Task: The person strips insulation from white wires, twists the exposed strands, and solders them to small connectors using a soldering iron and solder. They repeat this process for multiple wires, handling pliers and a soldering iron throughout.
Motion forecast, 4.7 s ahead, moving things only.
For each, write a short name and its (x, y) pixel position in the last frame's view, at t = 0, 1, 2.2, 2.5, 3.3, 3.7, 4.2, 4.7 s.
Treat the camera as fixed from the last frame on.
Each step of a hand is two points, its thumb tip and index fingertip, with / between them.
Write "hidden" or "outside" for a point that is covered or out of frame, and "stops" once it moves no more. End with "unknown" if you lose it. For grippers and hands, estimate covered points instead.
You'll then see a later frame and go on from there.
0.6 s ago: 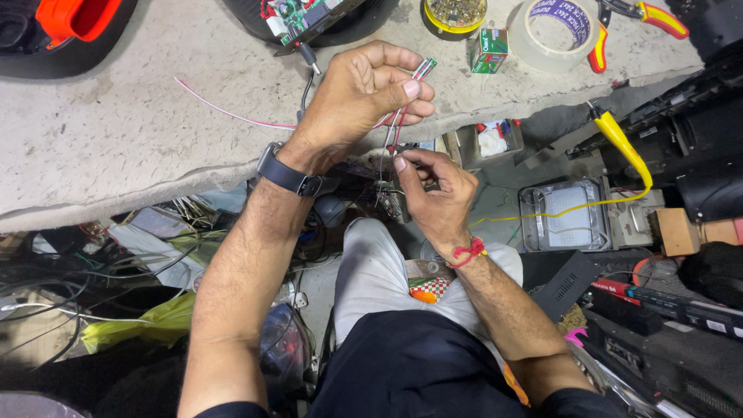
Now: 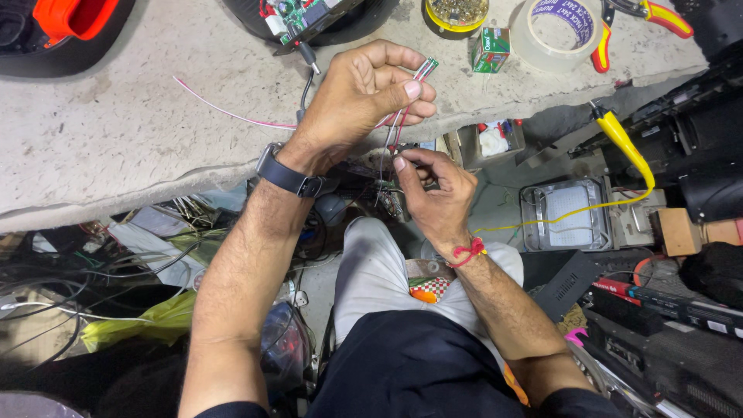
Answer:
small green circuit board with red and white wires: (424, 71) (427, 72) (422, 107) (423, 107) (425, 108) (430, 107) (420, 106) (420, 106)
yellow soldering iron: (613, 128) (613, 128) (613, 128) (613, 128) (613, 128) (613, 128) (613, 128) (687, 189)
left hand: (416, 86)/(421, 64) (420, 86)/(424, 69) (377, 133)/(362, 125) (384, 125)/(376, 123) (417, 103)/(394, 95) (420, 114)/(409, 104) (413, 116)/(404, 119) (412, 112)/(403, 119)
right hand: (400, 160)/(407, 152) (417, 164)/(426, 155) (432, 114)/(437, 98) (431, 114)/(434, 98) (429, 111)/(433, 99) (428, 109)/(432, 93) (645, 132)/(604, 128) (726, 195)/(685, 211)

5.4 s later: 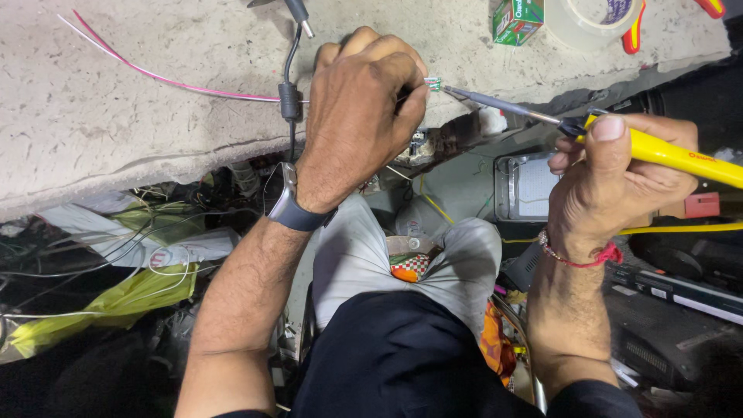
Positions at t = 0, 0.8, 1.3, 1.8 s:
yellow soldering iron: (621, 138) (603, 132) stops

